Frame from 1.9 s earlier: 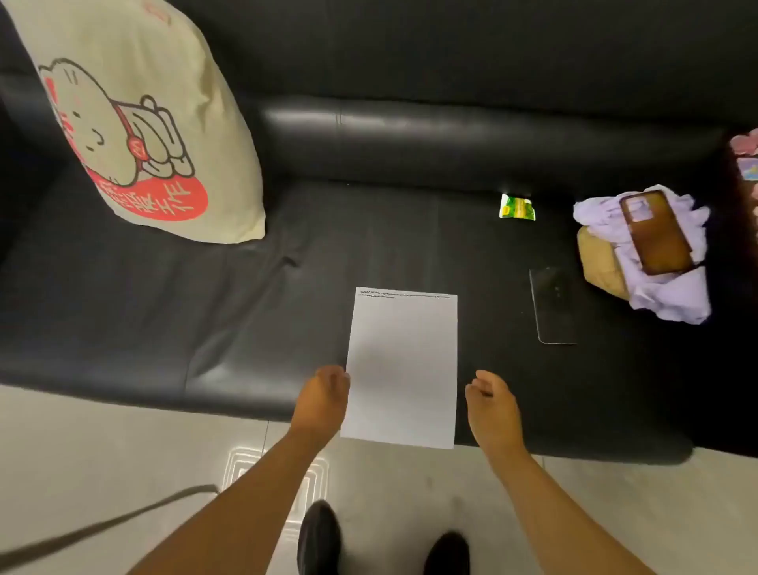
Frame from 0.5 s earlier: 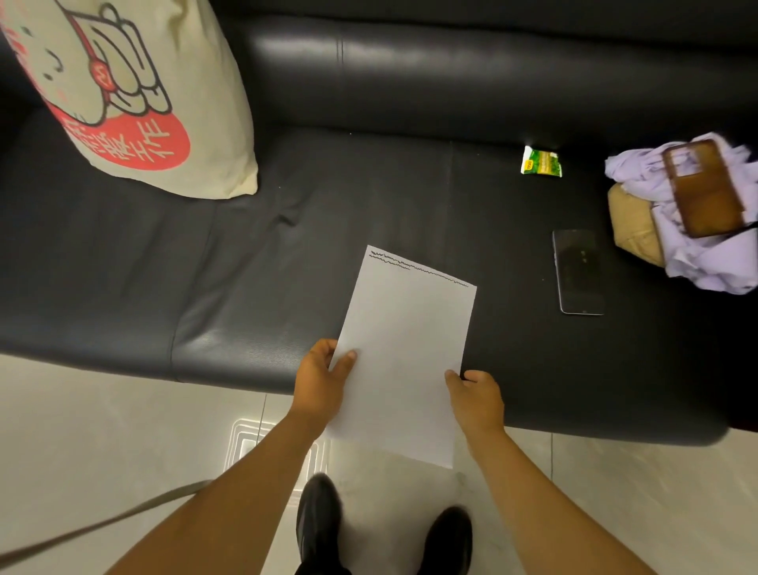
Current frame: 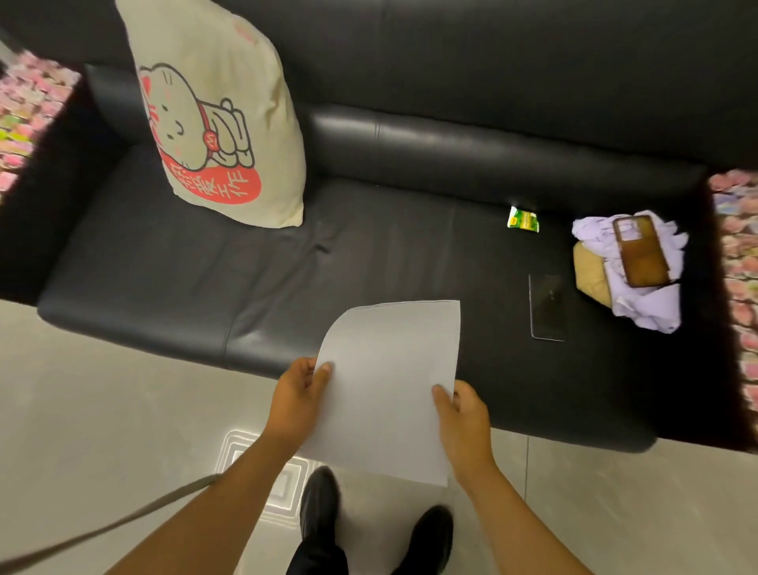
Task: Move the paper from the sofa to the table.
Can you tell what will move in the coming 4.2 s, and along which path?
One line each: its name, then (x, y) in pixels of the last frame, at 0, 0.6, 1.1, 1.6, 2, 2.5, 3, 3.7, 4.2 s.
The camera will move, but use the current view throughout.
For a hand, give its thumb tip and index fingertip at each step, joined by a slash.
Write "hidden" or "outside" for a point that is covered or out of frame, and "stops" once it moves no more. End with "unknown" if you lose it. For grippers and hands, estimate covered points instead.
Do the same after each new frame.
white sheet of paper: (385, 391) (332, 429) (122, 456) outside outside outside outside outside outside
left hand: (326, 363)/(329, 370) (236, 433)/(239, 442) outside/(11, 486) outside outside outside outside outside outside
right hand: (436, 385)/(431, 393) (418, 420)/(422, 450) (237, 445)/(241, 493) outside outside outside outside outside outside

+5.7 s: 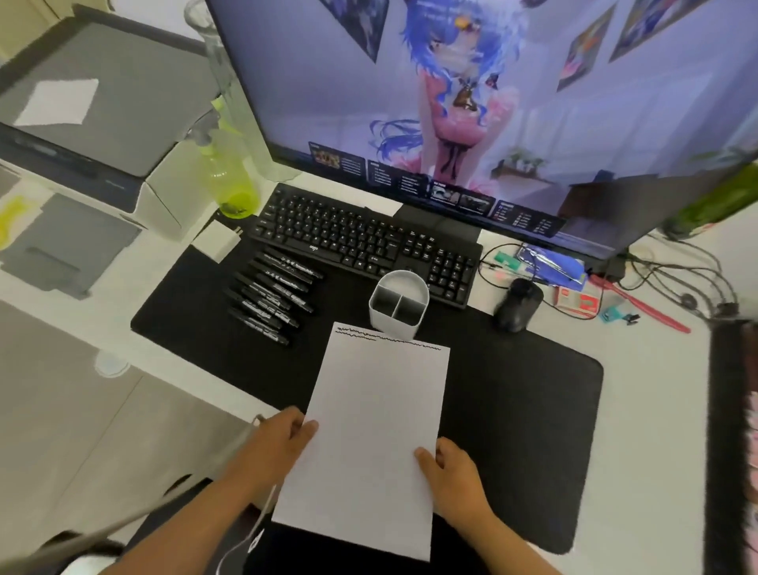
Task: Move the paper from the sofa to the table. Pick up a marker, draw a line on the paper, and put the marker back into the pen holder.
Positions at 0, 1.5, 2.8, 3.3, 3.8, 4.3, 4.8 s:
white sheet of paper: (372, 434) (368, 410) (371, 417) stops
black permanent marker: (258, 326) (258, 326) (264, 334) (299, 411) (333, 445) (444, 428) (357, 335)
left hand: (315, 422)/(301, 439) (295, 421)/(330, 383) (244, 340)/(255, 323) (272, 417)/(294, 402) (302, 448)/(309, 426) (249, 382)/(271, 363) (305, 374)/(313, 357)
right hand: (420, 450)/(417, 458) (383, 419)/(405, 400) (382, 428)/(397, 404) (330, 449)/(355, 411) (323, 428)/(321, 442) (453, 420)/(439, 440) (340, 322)/(339, 331)

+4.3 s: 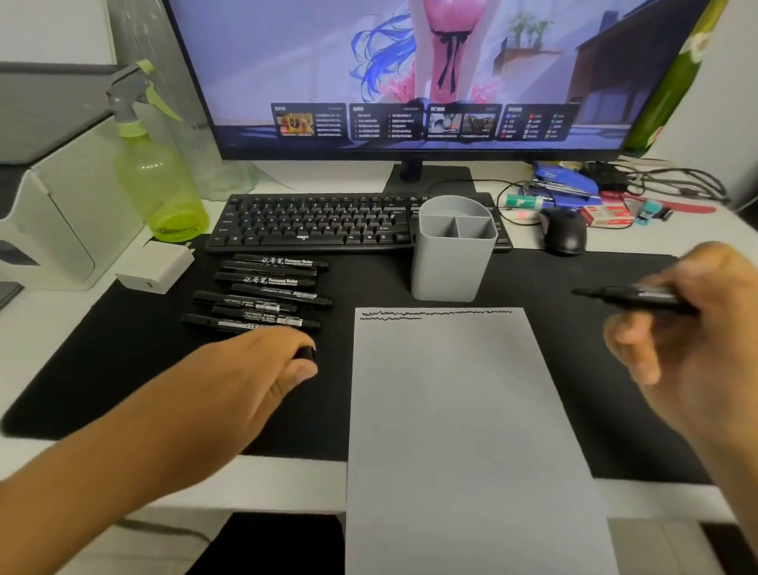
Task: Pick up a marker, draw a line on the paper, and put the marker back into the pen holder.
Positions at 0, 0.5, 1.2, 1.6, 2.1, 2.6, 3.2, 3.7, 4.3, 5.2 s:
black permanent marker: (657, 299) (416, 290) (412, 311) (410, 312) (410, 313) (410, 314) (417, 313) (447, 309) (427, 355) (373, 348)
left hand: (288, 379)/(304, 367) (359, 382)/(355, 363) (356, 378)/(357, 358) (355, 379)/(356, 358) (355, 370)/(357, 351) (354, 372)/(357, 351) (353, 376)/(350, 353) (342, 353)/(338, 356) (350, 373)/(353, 361) (323, 345)/(340, 344)
right hand: (673, 265)/(681, 299) (387, 278)/(388, 298) (386, 296)/(383, 311) (383, 297)/(382, 312) (384, 296)/(381, 312) (384, 301)/(378, 315) (391, 303)/(385, 320) (421, 295)/(406, 314) (396, 334)/(382, 357) (394, 333)/(370, 317)

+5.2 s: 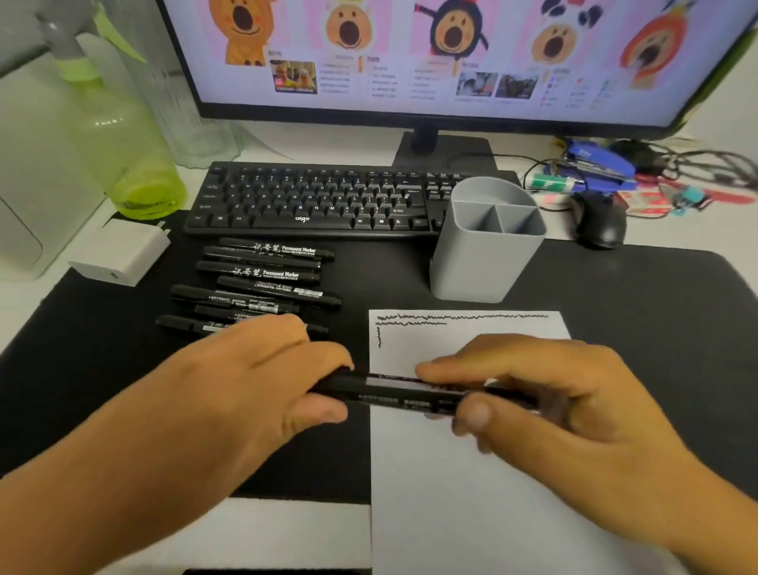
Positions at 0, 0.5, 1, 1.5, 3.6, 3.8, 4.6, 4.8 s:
black permanent marker: (420, 395) (555, 104) (474, 184) (473, 209) stops
black permanent marker: (207, 327) (207, 327) (207, 327) (246, 340) hidden (562, 344) (442, 325) (440, 324)
left hand: (352, 390)/(365, 374) (285, 342)/(266, 292) (268, 355)/(274, 316) (279, 357)/(288, 326) unknown
right hand: (458, 386)/(415, 352) (506, 150)/(520, 125) (452, 211)/(471, 218) (499, 228)/(514, 190) unknown

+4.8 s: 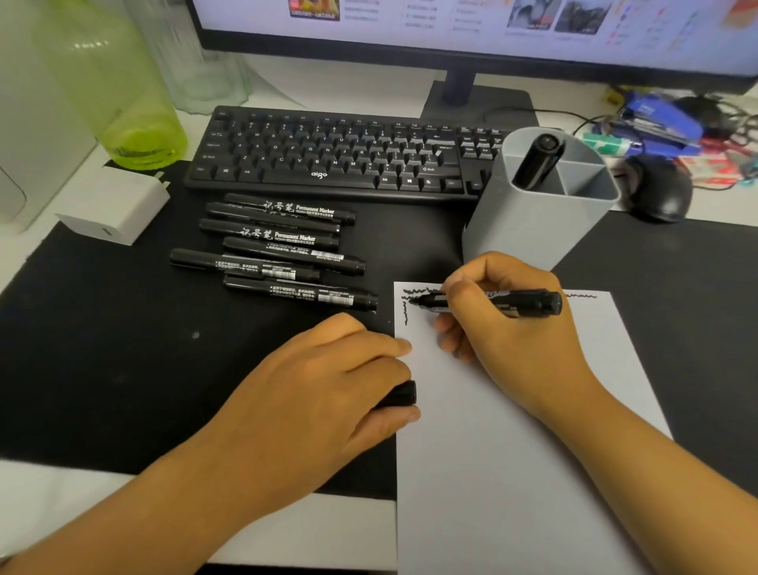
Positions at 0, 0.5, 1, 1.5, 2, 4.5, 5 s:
black permanent marker: (488, 302) (488, 303) (494, 301) (498, 302) (504, 309) hidden (535, 442)
right hand: (453, 274)/(443, 294) (451, 275)/(443, 296) (457, 273)/(448, 297) (462, 284)/(448, 302) (466, 292)/(450, 309) unknown

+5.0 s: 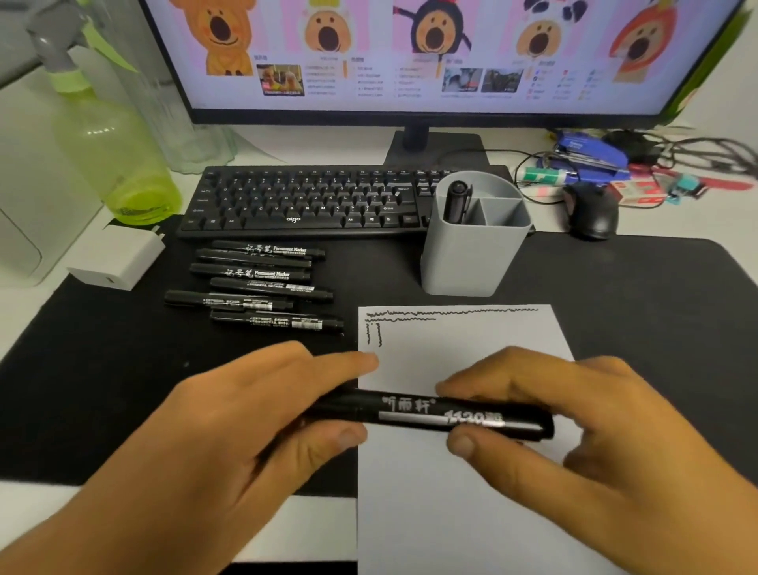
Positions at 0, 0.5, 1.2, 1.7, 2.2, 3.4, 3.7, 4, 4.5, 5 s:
black permanent marker: (426, 414) (693, 85) (519, 125) (525, 135) (483, 197) stops
black permanent marker: (277, 321) (277, 321) (277, 321) (277, 321) (293, 332) (500, 320) (605, 314) (468, 297) (451, 318) (454, 315)
right hand: (450, 473)/(422, 423) (723, 138)/(649, 152) (477, 163)/(484, 159) (479, 162)/(496, 164) (481, 207)/(490, 172) unknown

